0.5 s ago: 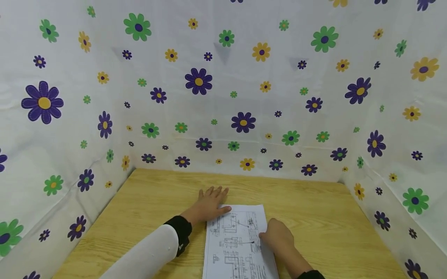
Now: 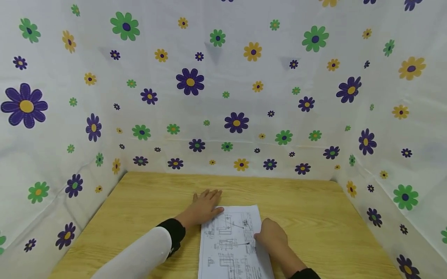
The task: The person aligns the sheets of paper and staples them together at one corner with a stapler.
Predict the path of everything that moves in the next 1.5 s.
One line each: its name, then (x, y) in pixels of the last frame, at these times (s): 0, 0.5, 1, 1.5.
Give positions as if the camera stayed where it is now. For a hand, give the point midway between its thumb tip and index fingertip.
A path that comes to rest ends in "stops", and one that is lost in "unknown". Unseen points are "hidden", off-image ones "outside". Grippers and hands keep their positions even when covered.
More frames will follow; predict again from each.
left hand: (216, 195) (219, 196) (214, 190) (201, 198)

